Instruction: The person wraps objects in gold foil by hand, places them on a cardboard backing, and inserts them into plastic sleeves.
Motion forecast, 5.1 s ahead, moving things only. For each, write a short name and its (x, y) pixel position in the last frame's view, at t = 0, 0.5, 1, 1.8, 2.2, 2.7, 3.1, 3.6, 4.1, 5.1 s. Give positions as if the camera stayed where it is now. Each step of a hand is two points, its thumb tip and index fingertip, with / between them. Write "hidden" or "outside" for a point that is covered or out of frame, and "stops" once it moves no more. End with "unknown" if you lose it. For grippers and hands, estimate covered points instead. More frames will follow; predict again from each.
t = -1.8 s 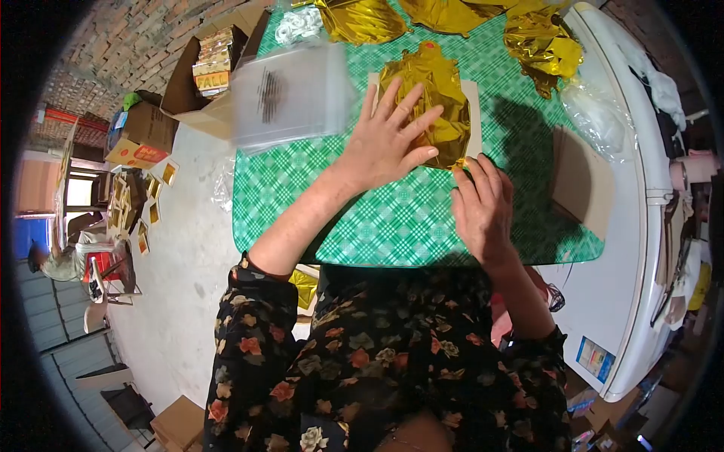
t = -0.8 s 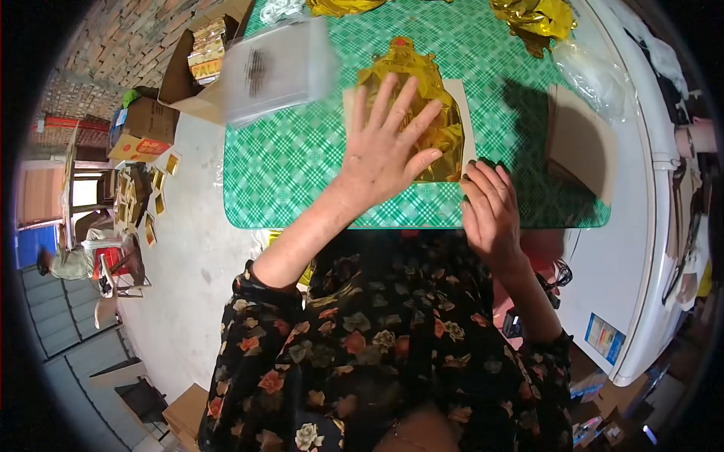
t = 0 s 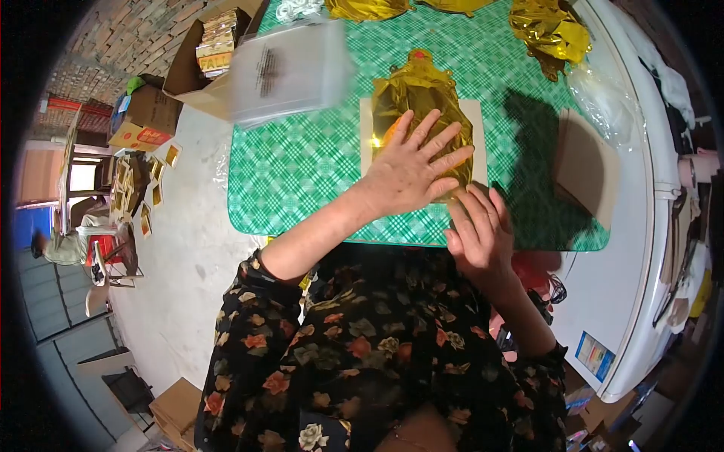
left hand: (453, 183)/(472, 149) (458, 188)/(470, 142) (446, 229)/(450, 169) (445, 233)/(448, 185) (446, 230)/(453, 174) (437, 222)/(452, 178) (429, 216)/(448, 182) (443, 233)/(458, 175) (445, 229)/(458, 177) (444, 214)/(447, 161)
right hand: (448, 231)/(455, 201) (419, 243)/(450, 188) (442, 230)/(453, 182) (416, 152)/(391, 124) (387, 108)/(369, 106) (381, 92)/(375, 84) (389, 182)/(356, 148) (386, 114)/(365, 81) (413, 133)/(392, 99) (455, 200)/(458, 156)

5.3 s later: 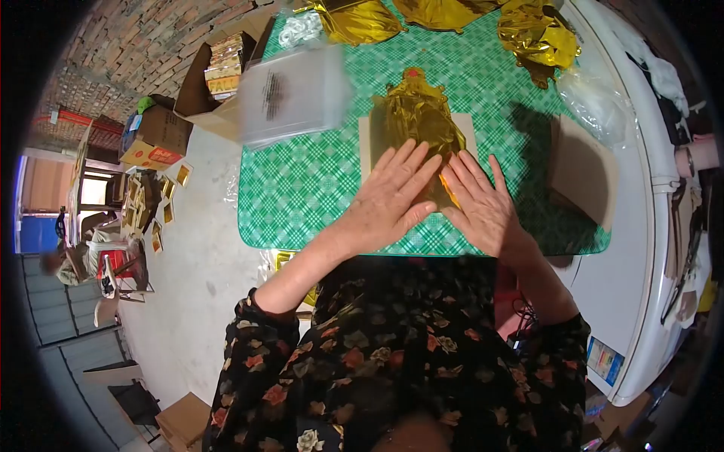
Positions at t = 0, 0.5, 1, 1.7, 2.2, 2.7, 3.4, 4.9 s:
gold foil balloon: (416, 142) (418, 145) (419, 146) (426, 180) (420, 165) (405, 173) (420, 189) (419, 204)
printed cardboard backing card: (419, 162) (419, 162) (419, 162) (423, 194) (422, 180) (405, 162) (421, 177) (416, 180)
right hand: (449, 210)/(449, 168) (452, 199)/(453, 156) (436, 128)/(450, 112) (432, 139)/(452, 139) (432, 120)/(442, 119) (445, 211)/(445, 203) (451, 241)/(450, 231) (473, 200)/(466, 178)

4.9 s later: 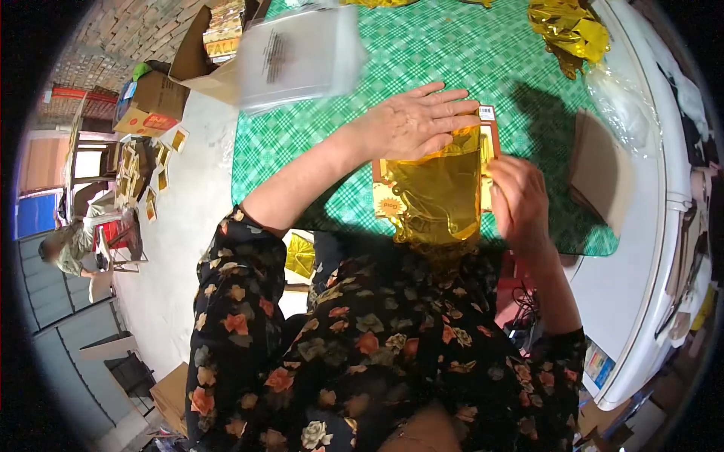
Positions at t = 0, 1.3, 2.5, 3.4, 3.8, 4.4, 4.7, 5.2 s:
gold foil balloon: (434, 186) (440, 191) (443, 186) (450, 178) stops
printed cardboard backing card: (436, 160) (436, 160) (436, 160) (436, 160) (445, 159) (459, 215) (522, 265) (538, 76)
left hand: (447, 141)/(479, 120) (454, 166)/(485, 150) (431, 169)/(432, 115) (461, 145)/(474, 98) unknown
right hand: (494, 188)/(490, 164) (487, 131)/(479, 108) (491, 130)/(478, 110) (485, 227)/(502, 178) (480, 244)/(496, 190) (492, 273)/(494, 269) (579, 305)/(590, 294) (605, 91)/(606, 87)

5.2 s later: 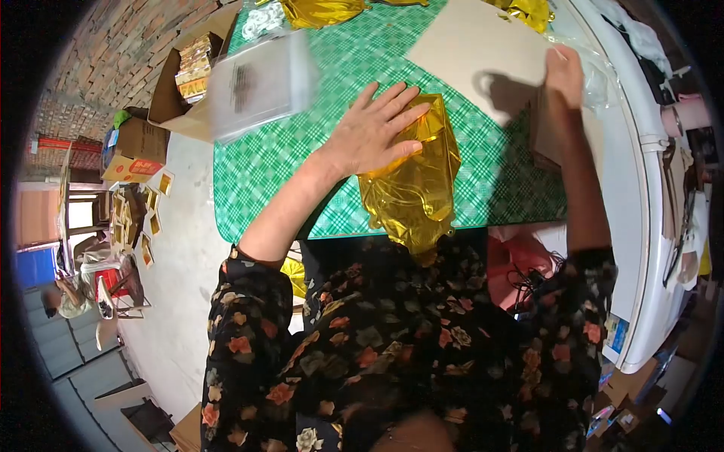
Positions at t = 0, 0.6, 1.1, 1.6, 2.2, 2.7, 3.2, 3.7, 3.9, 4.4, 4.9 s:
printed cardboard backing card: (481, 56) (419, 45) stops
right hand: (547, 52)/(549, 49) (472, 156)/(464, 144) (463, 174)/(454, 151) (462, 176)/(455, 154) (460, 175)/(456, 154) (462, 170)/(460, 139) (455, 178)/(450, 151) (451, 185)/(447, 154) (451, 186)/(446, 154) (438, 196)/(431, 159) (430, 198)/(427, 160)

